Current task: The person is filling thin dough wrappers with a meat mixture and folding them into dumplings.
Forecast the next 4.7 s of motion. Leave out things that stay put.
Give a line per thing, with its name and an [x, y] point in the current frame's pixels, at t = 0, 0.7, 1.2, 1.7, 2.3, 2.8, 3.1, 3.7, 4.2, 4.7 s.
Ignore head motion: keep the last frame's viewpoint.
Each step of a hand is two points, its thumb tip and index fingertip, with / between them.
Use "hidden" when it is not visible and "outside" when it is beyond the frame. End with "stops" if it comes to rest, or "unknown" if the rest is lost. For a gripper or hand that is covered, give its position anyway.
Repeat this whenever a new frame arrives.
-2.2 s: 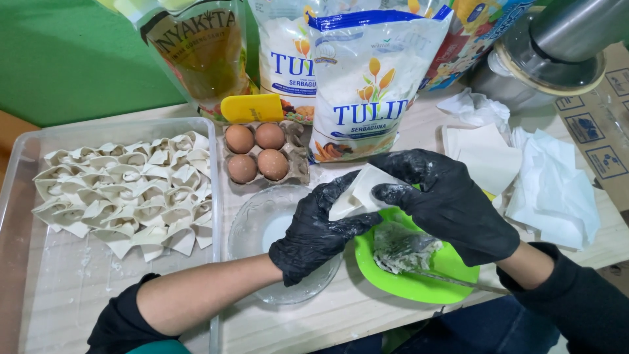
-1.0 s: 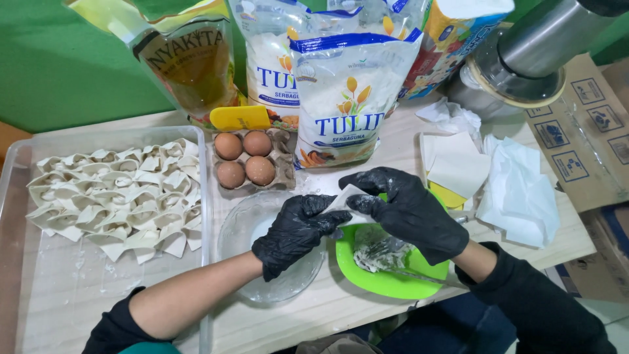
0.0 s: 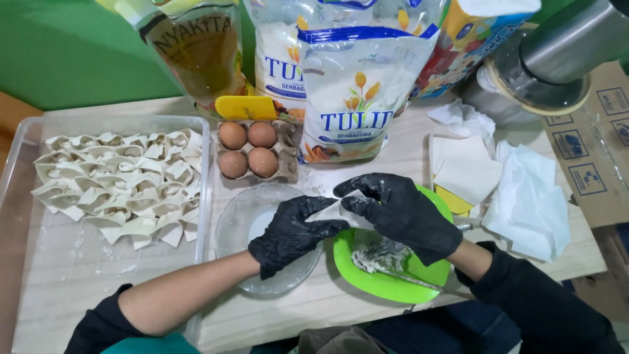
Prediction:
white dough wrapper folded into a dumpling: [340, 211] [337, 179] [355, 181] [354, 173] [355, 175] [344, 175] [330, 164] [329, 162] [329, 165] [345, 167]
left hand: [353, 225]/[348, 201] [336, 194]/[334, 177] [354, 198]/[354, 165] [362, 180]/[357, 164] [360, 176]/[350, 169] [364, 187]/[358, 176] [356, 168]/[349, 165] [343, 171]/[339, 165] [332, 154]/[324, 143] [330, 161]/[322, 153]
right hand: [344, 197]/[342, 193] [345, 182]/[343, 165] [355, 179]/[365, 158] [353, 171]/[362, 159] [358, 182]/[363, 161] [364, 185]/[372, 167] [364, 165]/[361, 148] [349, 186]/[356, 138] [347, 189]/[357, 146] [366, 150]/[369, 143]

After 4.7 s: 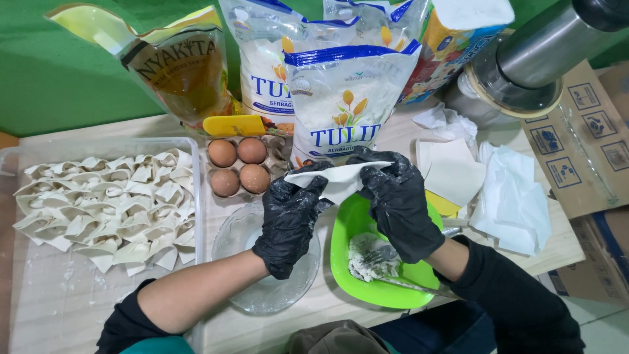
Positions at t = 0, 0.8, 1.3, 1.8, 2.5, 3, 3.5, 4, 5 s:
white dough wrapper folded into a dumpling: [337, 181] [341, 196] [343, 197] [328, 181] [277, 208] [266, 207] [281, 218] [284, 235] [280, 219]
left hand: [323, 176]/[313, 167] [338, 189]/[329, 173] [343, 190]/[333, 177] [323, 177]/[319, 164] [282, 197]/[283, 196] [249, 206]/[249, 191] [268, 212]/[270, 191] [274, 222]/[283, 209] [277, 214]/[275, 200]
right hand: [357, 164]/[360, 156] [345, 183]/[353, 177] [348, 187]/[354, 178] [337, 185]/[345, 172] [310, 203]/[294, 200] [278, 256]/[270, 244] [296, 231]/[280, 177] [302, 222]/[274, 203] [281, 219]/[284, 207]

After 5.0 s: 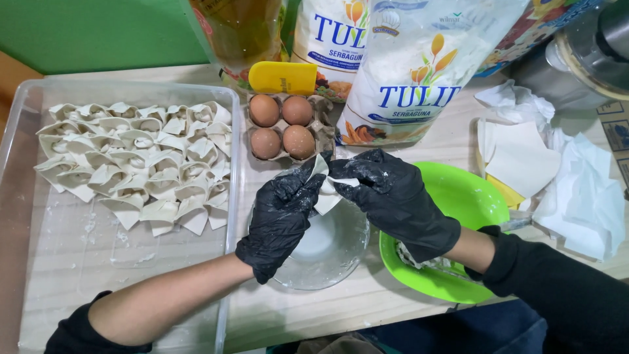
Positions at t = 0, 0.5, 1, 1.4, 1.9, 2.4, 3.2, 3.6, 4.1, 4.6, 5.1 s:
white dough wrapper folded into a dumpling: [328, 187] [332, 195] [331, 199] [332, 202] [335, 207] [334, 212] [99, 216] [73, 218] [112, 208] [114, 209] [117, 210]
left hand: [322, 182]/[321, 167] [335, 188]/[334, 171] [343, 194]/[337, 177] [345, 193]/[335, 180] [349, 204]/[345, 188] [337, 210]/[332, 201] [130, 198]/[138, 174] [71, 207]/[79, 195] [111, 199]/[105, 184] [119, 192]/[112, 175] [395, 230]/[409, 204]
right hand: [334, 185]/[339, 171] [338, 186]/[343, 173] [335, 188]/[340, 176] [327, 192]/[330, 169] [344, 196]/[350, 188] [337, 191]/[344, 194] [226, 272]/[201, 255] [247, 259]/[219, 263] [253, 253]/[235, 244] [288, 217]/[263, 208] [491, 189]/[463, 169]

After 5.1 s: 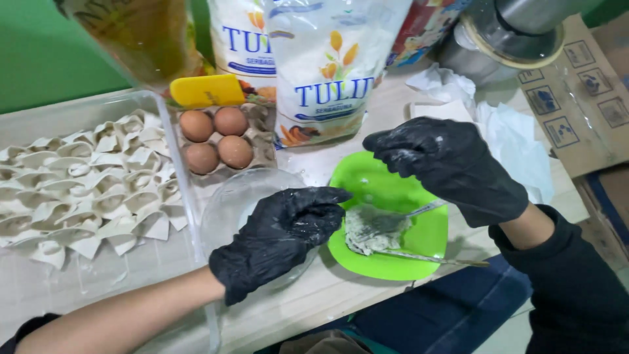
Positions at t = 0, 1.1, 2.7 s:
flat square white dough wrapper: [450, 114] [458, 115] [205, 185]
left hand: [333, 222]/[344, 195] [374, 160]/[381, 160] [192, 221]/[180, 183]
right hand: [402, 169]/[380, 154] [433, 139]/[442, 113] [285, 248]/[263, 206]

